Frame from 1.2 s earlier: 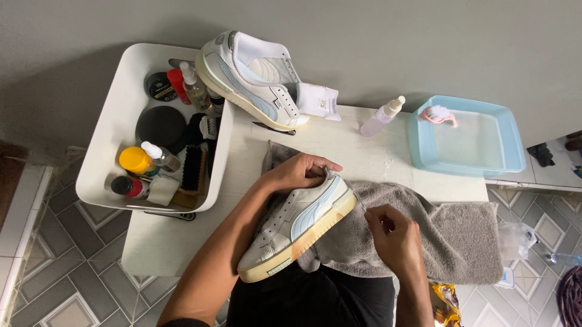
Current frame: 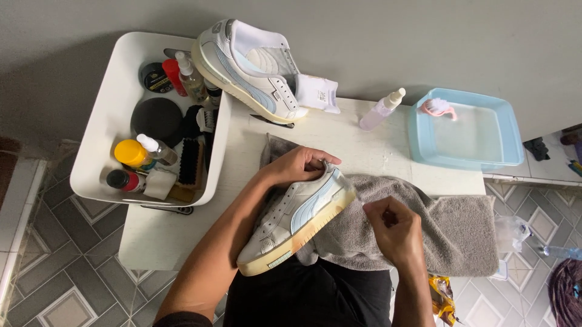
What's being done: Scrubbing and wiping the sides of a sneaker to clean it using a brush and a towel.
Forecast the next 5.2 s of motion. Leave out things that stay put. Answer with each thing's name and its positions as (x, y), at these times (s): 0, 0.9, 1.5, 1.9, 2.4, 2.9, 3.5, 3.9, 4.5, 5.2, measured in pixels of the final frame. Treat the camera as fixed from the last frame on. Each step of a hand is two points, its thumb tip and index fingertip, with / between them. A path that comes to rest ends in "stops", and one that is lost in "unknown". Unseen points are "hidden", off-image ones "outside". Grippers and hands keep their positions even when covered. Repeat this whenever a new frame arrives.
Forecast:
clear toothbrush: (355, 198) (342, 209) (332, 217) (344, 206) (340, 211) (350, 199) (342, 207) (351, 197) (341, 208) (347, 193)
right hand: (362, 212)/(362, 218) (355, 219)/(354, 223) (352, 225)/(349, 228) (356, 215)/(355, 220) (360, 215)/(356, 221) (362, 210)/(358, 212) (358, 218)/(354, 222) (362, 212)/(359, 215) (353, 217)/(352, 221) (359, 203)/(358, 209)

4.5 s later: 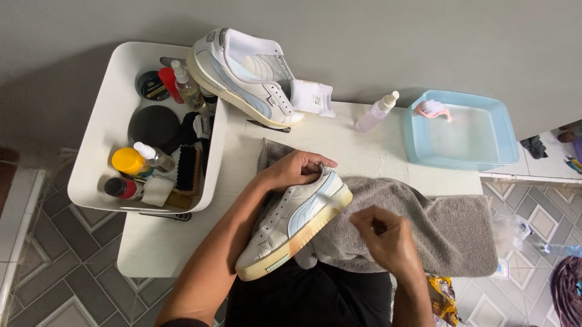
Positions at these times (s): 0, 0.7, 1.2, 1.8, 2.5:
clear toothbrush: (339, 210) (345, 195) (351, 193) (350, 194) (342, 205)
right hand: (351, 219)/(351, 224) (357, 204)/(356, 211) (361, 206)/(360, 211) (361, 209)/(360, 213) (358, 211)/(355, 207)

